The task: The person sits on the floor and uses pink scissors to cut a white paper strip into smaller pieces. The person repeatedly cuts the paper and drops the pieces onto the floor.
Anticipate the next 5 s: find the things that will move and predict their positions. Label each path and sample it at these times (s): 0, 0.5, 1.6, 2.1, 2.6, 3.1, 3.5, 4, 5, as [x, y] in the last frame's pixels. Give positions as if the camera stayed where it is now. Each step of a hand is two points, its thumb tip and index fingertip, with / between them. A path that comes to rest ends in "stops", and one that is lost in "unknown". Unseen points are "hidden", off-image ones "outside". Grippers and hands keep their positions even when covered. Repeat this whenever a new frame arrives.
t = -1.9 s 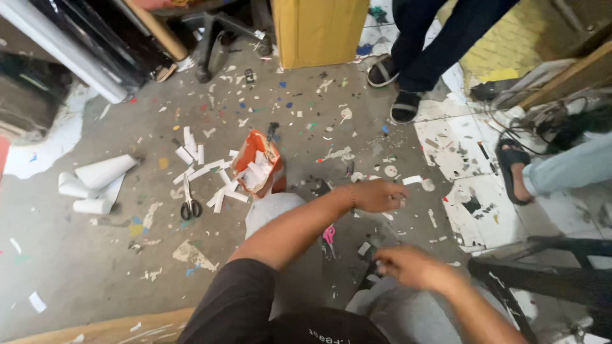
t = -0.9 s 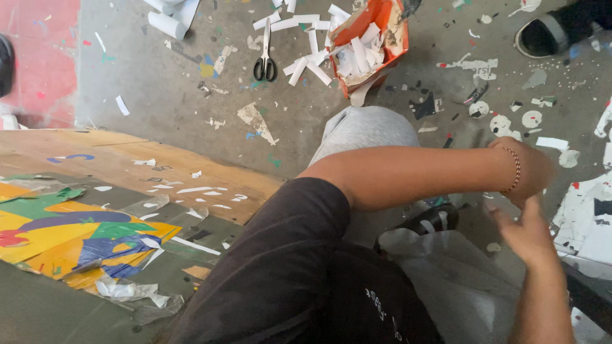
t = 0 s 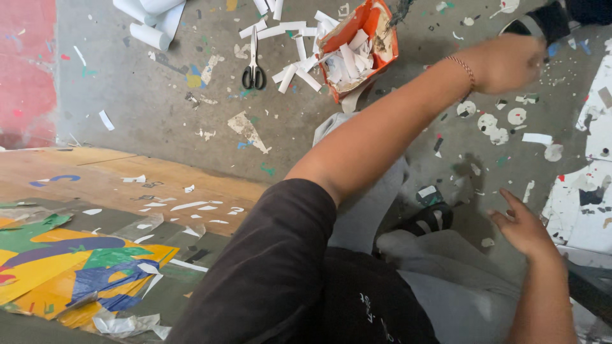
pink-handled scissors: hidden hidden hidden hidden hidden [588, 247] outside [608, 227] outside
white paper strip: hidden [297, 47] [571, 181] [555, 177] [540, 173] [509, 265] [567, 239] [575, 243] [576, 218]
left hand: [536, 69]/[536, 65] [307, 55]/[298, 37] [569, 191]/[569, 177] [534, 178]/[545, 166] [532, 175]/[552, 164] [510, 247]/[520, 243] [556, 226]/[560, 221] [550, 224]/[557, 217] [583, 226]/[567, 220]
right hand: [490, 212]/[503, 190] [494, 211]/[503, 191] [412, 179]/[422, 168] [370, 183]/[381, 172] [395, 181]/[402, 172] [556, 239]/[561, 231] [549, 239]/[560, 230] [533, 217]/[552, 209] [546, 262]/[571, 247]

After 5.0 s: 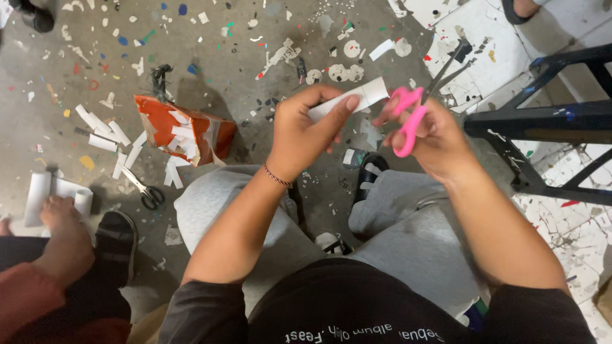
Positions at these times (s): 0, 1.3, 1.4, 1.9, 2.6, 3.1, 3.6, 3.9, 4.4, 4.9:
pink-handled scissors: [422, 101] [390, 126] [390, 120] [400, 119] [393, 149] [399, 143] [387, 138] [388, 138] [410, 124] [401, 127]
white paper strip: [349, 99] [361, 111] [358, 109] [351, 113] [344, 132] [341, 115] [346, 114] [347, 112] [335, 97] [346, 103]
left hand: [354, 102]/[351, 104] [360, 115]/[360, 118] [359, 113]/[357, 115] [353, 112]/[346, 113] [348, 131]/[341, 131] [344, 110]/[336, 113] [349, 110]/[343, 110] [347, 107]/[341, 109] [335, 93]/[327, 96] [346, 100]/[338, 100]
right hand: [391, 139]/[393, 110] [379, 162]/[371, 143] [378, 158]/[373, 143] [388, 154]/[386, 142] [402, 189]/[399, 177] [402, 186]/[383, 166] [386, 176]/[378, 164] [387, 172]/[377, 162] [400, 141]/[418, 135] [402, 156]/[392, 146]

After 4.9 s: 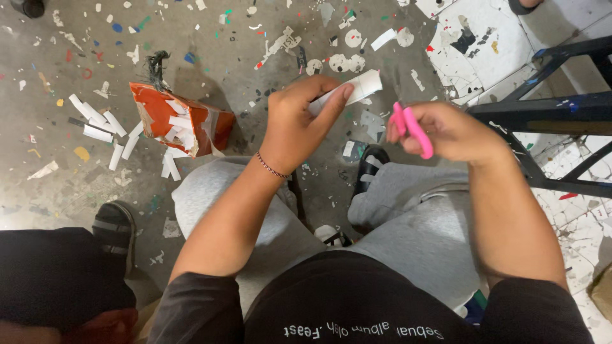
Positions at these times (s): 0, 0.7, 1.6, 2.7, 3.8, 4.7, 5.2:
pink-handled scissors: [404, 118] [402, 103] [391, 118] [390, 122] [395, 129] [396, 128] [397, 118]
white paper strip: [346, 93] [343, 93] [347, 97] [349, 99] [350, 102] [354, 108] [329, 75]
left hand: [346, 89]/[338, 90] [344, 90]/[339, 93] [350, 95]/[343, 97] [351, 97]/[344, 98] [354, 101]/[350, 108] [358, 104]/[352, 112] [336, 84]/[333, 73]
right hand: [404, 148]/[394, 137] [403, 116]/[386, 129] [390, 150]/[377, 144] [386, 155]/[382, 150] [396, 171]/[383, 157] [394, 166]/[383, 154] [392, 157]/[381, 143]

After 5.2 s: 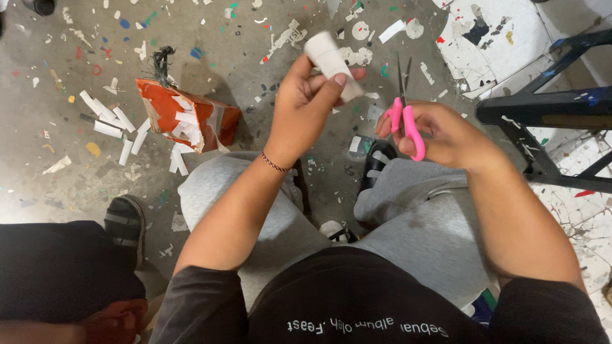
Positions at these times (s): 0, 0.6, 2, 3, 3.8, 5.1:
pink-handled scissors: [404, 110] [392, 115] [439, 74] [442, 70] [432, 78] [390, 101]
white paper strip: [333, 66] [340, 71] [361, 92] [344, 78] [359, 83] [325, 59]
left hand: [340, 75]/[337, 64] [342, 75]/[345, 72] [364, 97]/[365, 99] [343, 79]/[347, 81] [345, 82]/[359, 83] [354, 92]/[332, 61]
right hand: [398, 150]/[387, 136] [388, 149]/[382, 139] [411, 90]/[421, 84] [418, 98]/[422, 83] [416, 102]/[412, 88] [400, 125]/[423, 97]

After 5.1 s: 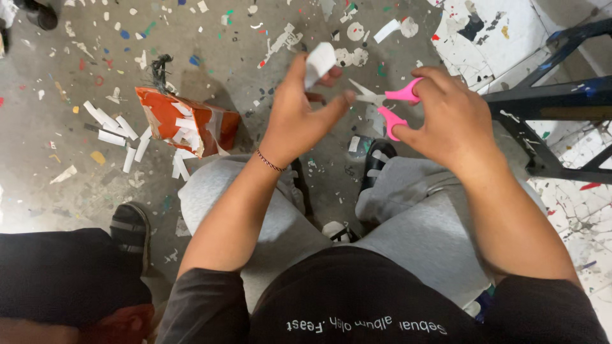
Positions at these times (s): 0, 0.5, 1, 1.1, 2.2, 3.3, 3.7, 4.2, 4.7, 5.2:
pink-handled scissors: [385, 103] [384, 108] [385, 107] [381, 108] [399, 97] [385, 104] [388, 105] [404, 98] [391, 117] [387, 117]
white paper strip: [318, 65] [321, 79] [327, 76] [326, 78] [334, 75] [363, 92] [364, 93] [363, 93] [342, 87] [347, 96]
left hand: [348, 96]/[326, 67] [348, 99]/[329, 94] [346, 98]/[335, 93] [354, 102]/[336, 95] [351, 94]/[336, 83] [358, 98]/[366, 111] [359, 99]/[367, 113] [358, 99]/[366, 112] [343, 92]/[341, 106] [349, 99]/[344, 115]
right hand: [397, 127]/[418, 99] [394, 132]/[412, 102] [396, 133]/[411, 98] [395, 133]/[409, 99] [390, 129]/[401, 106] [381, 129]/[369, 122] [383, 131]/[371, 123] [392, 133]/[377, 115] [390, 152]/[381, 143] [386, 151]/[377, 142]

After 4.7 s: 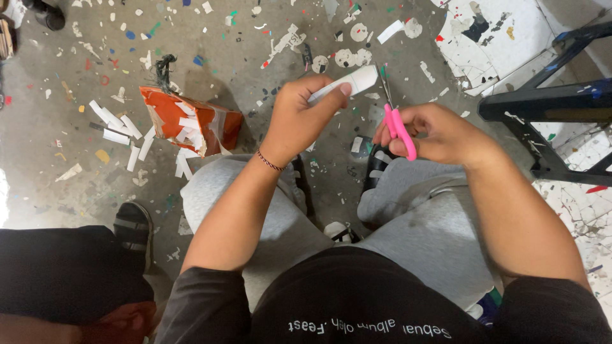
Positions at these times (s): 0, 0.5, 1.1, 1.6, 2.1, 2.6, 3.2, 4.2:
pink-handled scissors: [393, 116] [389, 115] [389, 116] [388, 117] [393, 110] [403, 103] [392, 91] [393, 88]
white paper strip: [344, 85] [349, 94] [348, 96] [348, 97] [348, 97] [339, 85] [321, 59] [314, 58]
left hand: [345, 90]/[343, 104] [351, 97]/[346, 113] [351, 99]/[347, 114] [351, 100]/[345, 116] [351, 100]/[346, 116] [341, 87]/[339, 101] [325, 68]/[324, 68] [338, 86]/[319, 67]
right hand: [392, 151]/[383, 142] [388, 149]/[378, 140] [388, 150]/[379, 141] [385, 152]/[378, 144] [387, 143]/[384, 139] [384, 132]/[405, 82] [398, 117]/[424, 78] [397, 116]/[419, 85]

